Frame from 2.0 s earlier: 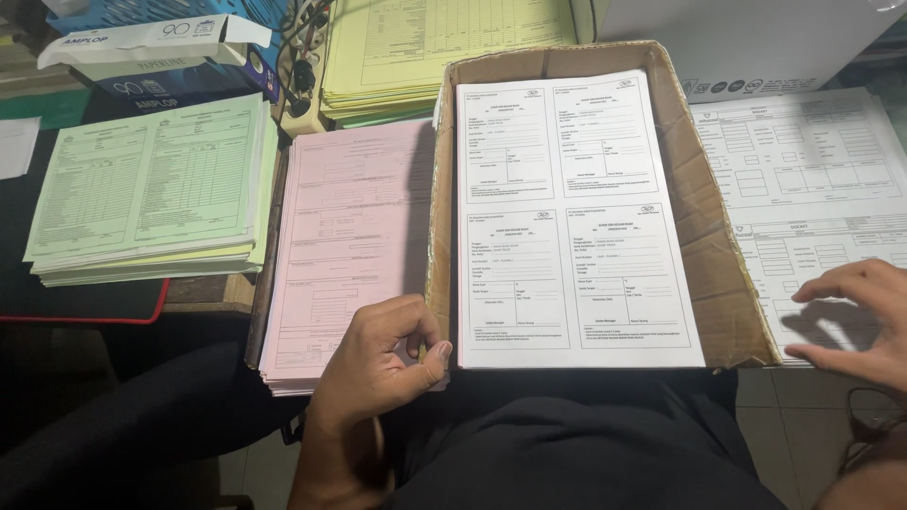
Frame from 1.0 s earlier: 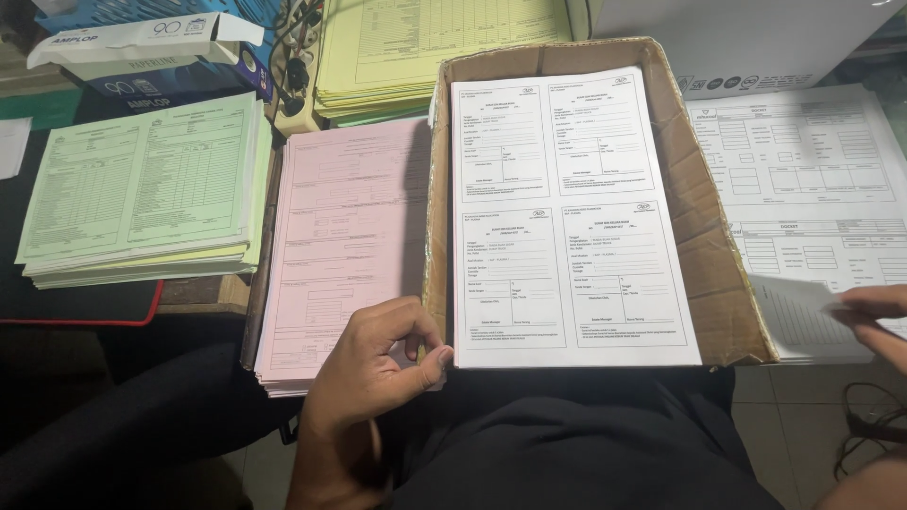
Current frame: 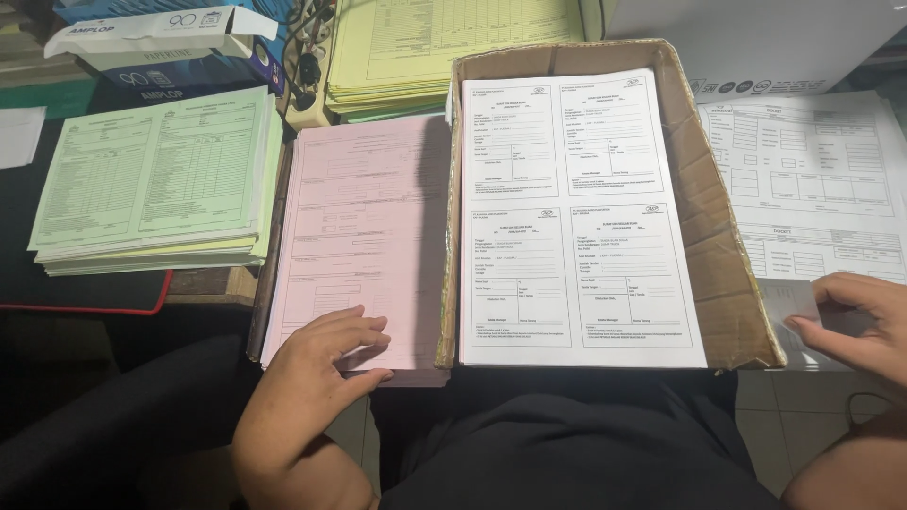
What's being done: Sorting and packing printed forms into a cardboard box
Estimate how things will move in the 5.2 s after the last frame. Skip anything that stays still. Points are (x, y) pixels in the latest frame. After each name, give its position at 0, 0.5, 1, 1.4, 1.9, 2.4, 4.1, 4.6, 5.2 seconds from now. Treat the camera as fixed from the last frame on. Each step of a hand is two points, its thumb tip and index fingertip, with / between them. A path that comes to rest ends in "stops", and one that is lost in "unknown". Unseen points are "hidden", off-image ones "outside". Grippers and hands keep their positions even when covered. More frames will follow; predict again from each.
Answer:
pink sectioned form: (361, 241) (361, 241) (364, 240) (362, 245) (360, 242) (360, 239) (362, 230) (440, 244) (559, 235)
white docket form: (818, 220) (821, 223) (823, 223) (815, 219) (819, 221) (815, 220) (817, 216) (799, 205) (756, 179)
left hand: (390, 376)/(388, 345) (389, 376)/(386, 348) (390, 376)/(385, 351) (388, 377)/(382, 355) (390, 375)/(386, 353) (386, 369)/(383, 351) (361, 338)/(377, 328) (432, 407)/(450, 383) (628, 370)/(600, 400)
right hand: (789, 319)/(800, 323) (799, 320)/(787, 303) (803, 321)/(788, 300) (802, 319)/(789, 304) (801, 317)/(798, 316) (803, 319)/(805, 322) (800, 325)/(792, 297) unknown

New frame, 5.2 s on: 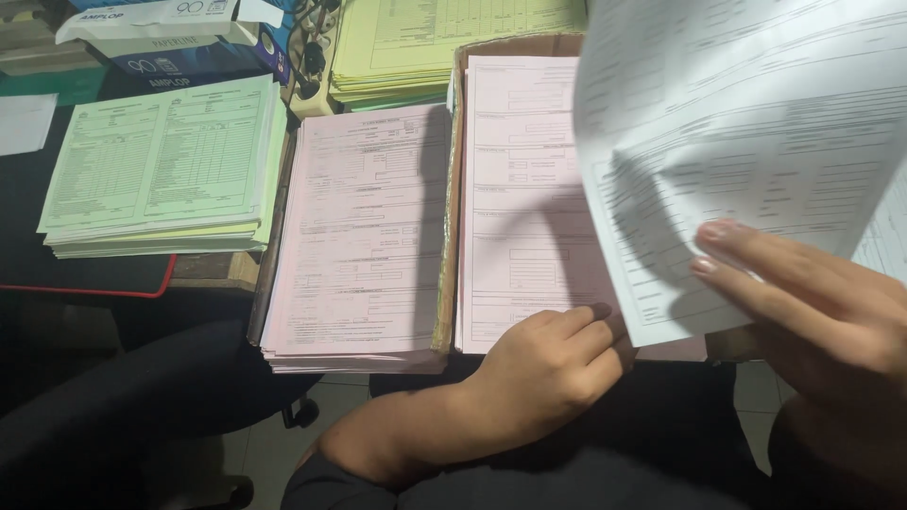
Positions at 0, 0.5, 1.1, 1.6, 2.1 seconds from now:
pink sectioned form: (553, 210) (481, 258) stops
white docket form: (737, 149) (599, 200) (587, 210) (577, 199) (573, 188)
left hand: (617, 340)/(590, 369) (563, 339)/(574, 321) (496, 366)/(470, 308) (514, 348)/(495, 339) (493, 318)/(475, 311)
right hand: (735, 300)/(698, 264) (645, 309)/(627, 289) (721, 383)/(718, 313) (699, 370)/(713, 305) (735, 255)/(732, 250)

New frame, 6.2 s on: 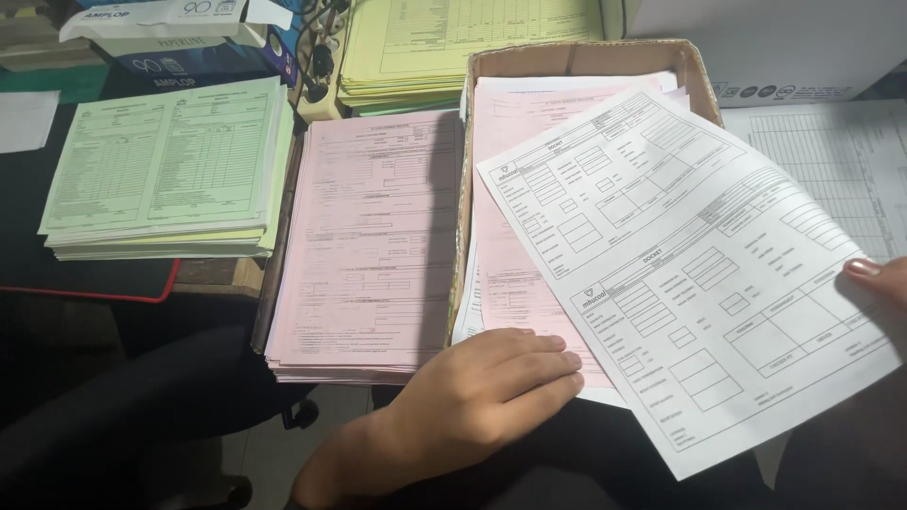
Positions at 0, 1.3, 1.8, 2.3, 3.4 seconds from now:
white four-panel form: (602, 394) (553, 393) (562, 437) (536, 378) hidden
pink sectioned form: (524, 255) (558, 176) (546, 204) (556, 127) (556, 127)
white docket form: (677, 255) hidden hidden (656, 286) (588, 228)
left hand: (560, 382)/(574, 380) (526, 362)/(520, 377) (531, 424)/(532, 425) (517, 362)/(519, 347) (545, 416)/(459, 274)

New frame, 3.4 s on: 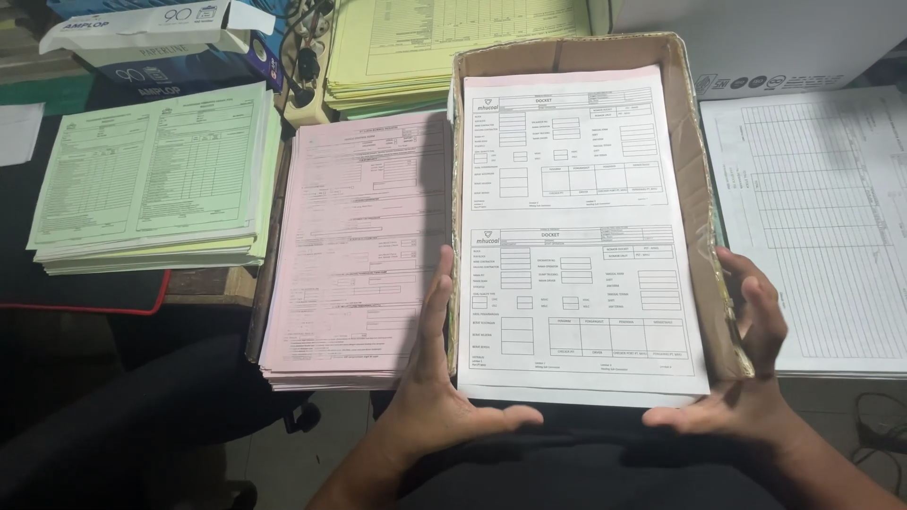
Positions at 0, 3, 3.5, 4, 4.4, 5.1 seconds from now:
pink sectioned form: (361, 239) (351, 230) (563, 258) (579, 233) (501, 249) (501, 249)
white landscape table form: (822, 224) (825, 227) (831, 226) (807, 197) (680, 208) (577, 223)
left hand: (537, 421)/(444, 279) (317, 308)/(301, 316) (610, 410)/(619, 396) (617, 366)/(623, 371) (595, 390)/(634, 415) (489, 409)/(465, 345)
right hand: (649, 419)/(756, 282) (831, 342)/(815, 336) (831, 345)/(841, 361) (807, 367)/(799, 359) (697, 423)/(654, 389) (737, 418)/(786, 303)

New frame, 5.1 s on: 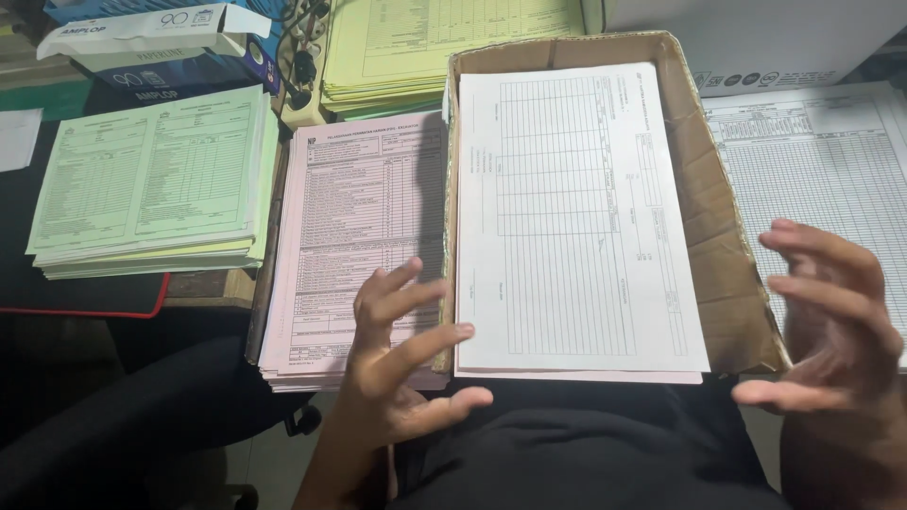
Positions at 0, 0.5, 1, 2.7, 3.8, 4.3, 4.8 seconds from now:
pink checklist form: (357, 239) (357, 239) (357, 239) (363, 237) (357, 225) (509, 234) (595, 255)
white dense grid form: (822, 210) (822, 210) (822, 210) (815, 220) (822, 221) (808, 217) (786, 212)
left hand: (491, 397)/(467, 334) (524, 377)/(456, 278) (504, 419)/(432, 273) (378, 368)/(391, 351) (291, 298)/(279, 304) (560, 429)/(577, 410) (661, 439)/(656, 434)
right hand: (735, 403)/(780, 288) (640, 392)/(735, 282) (790, 386)/(800, 247) (852, 302)/(841, 287) (828, 330)/(803, 301) unknown

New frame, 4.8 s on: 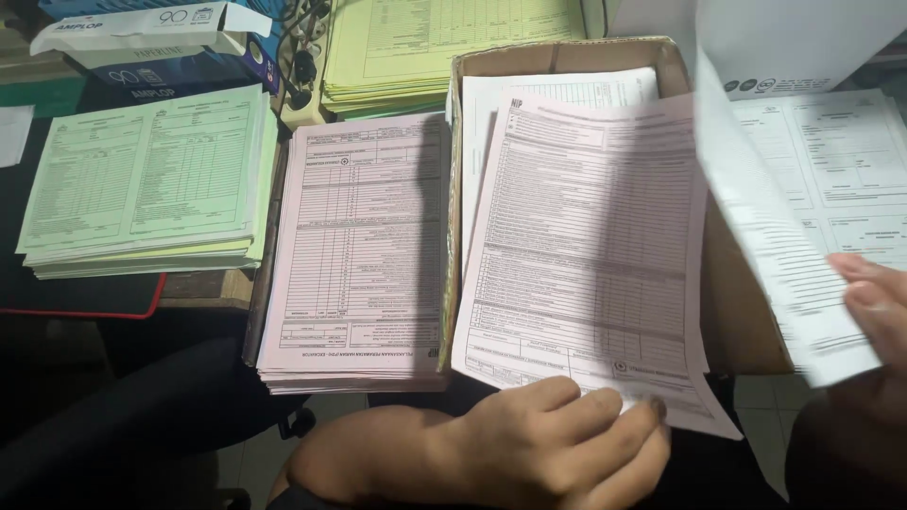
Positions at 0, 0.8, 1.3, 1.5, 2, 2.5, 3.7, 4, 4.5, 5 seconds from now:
pink checklist form: (588, 252) (541, 83) hidden hidden hidden hidden hidden hidden hidden hidden
white dense grid form: (772, 213) (608, 225) (575, 212) stops
pink checklist form: (357, 244) (357, 244) (357, 244) (357, 244) (357, 244) (357, 244) (357, 244) (357, 244) (360, 230) (360, 224)
white four-panel form: (836, 210) (836, 210) (836, 210) (836, 210) (836, 210) (836, 210) (836, 210) (836, 210) (818, 214) (805, 222)
left hand: (651, 432)/(647, 429) (545, 388)/(557, 376) (435, 370)/(394, 306) (383, 363)/(378, 274) (434, 343)/(429, 259) (540, 391)/(457, 258) (388, 379)/(390, 340) (384, 375)/(388, 353) (356, 358)/(373, 344) (350, 339)/(352, 322)
right hand: (831, 343)/(863, 289) (660, 350)/(665, 339) (834, 336)/(806, 311) (857, 263)/(849, 316) (730, 312)/(756, 343) (689, 397)/(722, 249) (807, 377)/(788, 312) (815, 372)/(798, 319) (837, 364)/(806, 335) (857, 320)/(853, 294)

